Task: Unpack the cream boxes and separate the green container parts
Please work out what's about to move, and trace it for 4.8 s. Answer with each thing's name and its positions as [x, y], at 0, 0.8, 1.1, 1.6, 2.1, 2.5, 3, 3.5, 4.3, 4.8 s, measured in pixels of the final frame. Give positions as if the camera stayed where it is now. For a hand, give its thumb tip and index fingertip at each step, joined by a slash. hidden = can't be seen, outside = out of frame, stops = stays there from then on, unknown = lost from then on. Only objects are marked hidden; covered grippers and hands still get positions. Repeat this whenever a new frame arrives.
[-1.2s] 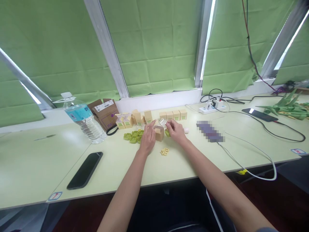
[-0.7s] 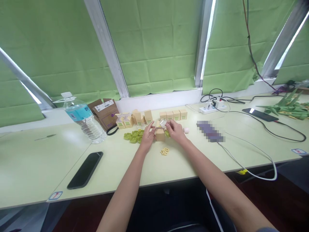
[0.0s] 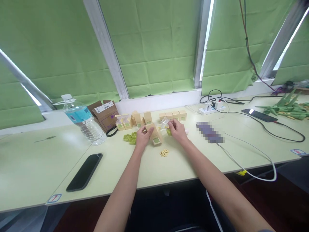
small tan cream box: [154, 136] [153, 114] [154, 114] [155, 115] stops
clear plastic cover: [165, 122] [162, 123] [162, 123] [162, 123] [162, 124] [160, 128] [161, 128] [158, 130] [145, 122] [132, 125]
left hand: [153, 127]/[150, 129] [152, 112]/[151, 113] [154, 114]/[153, 115] [152, 116]/[151, 115] [159, 117]/[161, 118] [162, 128]/[161, 125] [161, 130]/[157, 131] [160, 133]/[157, 127] [148, 121]/[145, 120] [136, 122]/[132, 125]
right hand: [169, 123]/[168, 125] [166, 124]/[166, 126] [166, 124]/[165, 126] [165, 125]/[165, 126] [165, 127]/[164, 128] [163, 130]/[162, 132] [166, 127]/[164, 127] [164, 131]/[164, 134] stops

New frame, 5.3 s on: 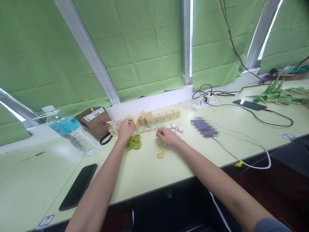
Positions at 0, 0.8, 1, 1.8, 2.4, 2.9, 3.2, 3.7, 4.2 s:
green plastic container base: hidden [160, 139] [159, 137] [153, 131] [152, 133] [152, 134] [153, 134] [154, 134] hidden
left hand: [134, 123]/[133, 122] [166, 141]/[163, 135] [165, 140]/[162, 135] [155, 132]/[154, 127] [154, 131]/[154, 130] [155, 132]/[156, 131] [156, 133]/[157, 131] stops
right hand: [159, 134]/[158, 138] [161, 127]/[159, 128] [160, 126]/[158, 129] [155, 135]/[155, 131] [155, 136]/[153, 129] [154, 138]/[153, 131] [154, 137]/[156, 132] [156, 136]/[157, 134] [158, 134]/[158, 135]

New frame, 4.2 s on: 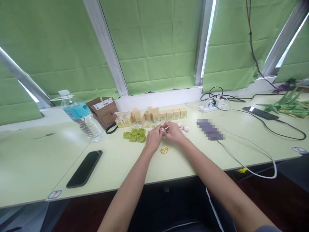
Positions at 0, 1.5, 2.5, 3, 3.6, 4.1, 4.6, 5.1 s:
pale pink cream jar: [163, 130] [162, 129] [178, 115] [182, 122] [180, 124] stops
green plastic container base: hidden [159, 133] [161, 133] [162, 133] [163, 134] [163, 135] [160, 129] [162, 126]
left hand: [162, 129]/[165, 127] [158, 127]/[161, 130] [160, 128]/[162, 129] [160, 128]/[162, 129] [162, 129]/[164, 131] [162, 129]/[164, 131] [159, 127]/[159, 126] [159, 131]/[160, 123]
right hand: [163, 130]/[163, 130] [161, 131]/[164, 129] [178, 116]/[179, 112] [185, 123]/[183, 120] [185, 120]/[182, 119] [178, 120]/[173, 119] [161, 131]/[159, 133] [163, 126]/[161, 125]

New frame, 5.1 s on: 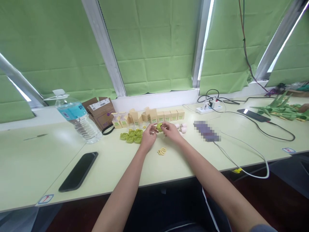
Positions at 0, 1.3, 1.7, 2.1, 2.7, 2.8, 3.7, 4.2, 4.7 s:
left hand: [157, 133]/[158, 124] [157, 131]/[158, 129] [157, 131]/[159, 129] [158, 131]/[159, 131] [156, 131]/[157, 129] [155, 131]/[157, 129] [156, 132]/[158, 131] [156, 132]/[158, 132] [159, 134]/[159, 125]
right hand: [161, 127]/[159, 126] [160, 126]/[160, 129] [158, 126]/[161, 128] [158, 129]/[159, 130] [158, 128]/[161, 130] [157, 128]/[161, 131] [158, 129]/[161, 132] [158, 132]/[161, 134] [157, 131]/[158, 133]

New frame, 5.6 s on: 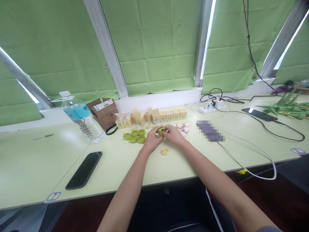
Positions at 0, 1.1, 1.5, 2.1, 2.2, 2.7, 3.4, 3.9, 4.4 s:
green plastic container base: [160, 131] [160, 131] [156, 129] [155, 130] [155, 130] [156, 130] [122, 138] [124, 141] [125, 142]
tiny gold spatula: hidden [163, 131] [161, 130] [164, 148] [163, 148] hidden hidden hidden hidden
left hand: [162, 136]/[164, 127] [162, 136]/[162, 129] [158, 133]/[157, 125] [158, 133]/[156, 125] [158, 133]/[156, 125] [160, 133]/[156, 126] [127, 139]/[121, 135] [128, 143]/[122, 136] [160, 131]/[162, 129]
right hand: [163, 132]/[163, 134] [165, 131]/[165, 132] [163, 130]/[163, 132] [165, 149]/[164, 149] [165, 149]/[164, 148] [160, 142]/[163, 143] stops

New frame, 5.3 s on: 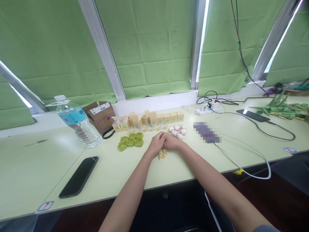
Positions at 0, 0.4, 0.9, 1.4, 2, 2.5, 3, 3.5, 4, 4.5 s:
small tan cream box: [160, 119] [160, 119] [162, 117] [163, 116] [163, 110] [159, 134] stops
left hand: [165, 134]/[169, 134] [162, 120]/[163, 116] [161, 120]/[162, 114] [160, 118]/[162, 110] [161, 112]/[157, 103] [156, 129]/[153, 125] [157, 131]/[155, 127] [156, 130]/[154, 127] [159, 134]/[154, 127] [160, 137]/[156, 127]
right hand: [162, 144]/[157, 143] [158, 144]/[159, 146] [158, 143]/[158, 145] [159, 143]/[159, 145] [159, 140]/[159, 142] [162, 127]/[159, 131] [161, 128]/[160, 128] [161, 130]/[161, 125] [162, 128]/[161, 125] [163, 125]/[160, 126]

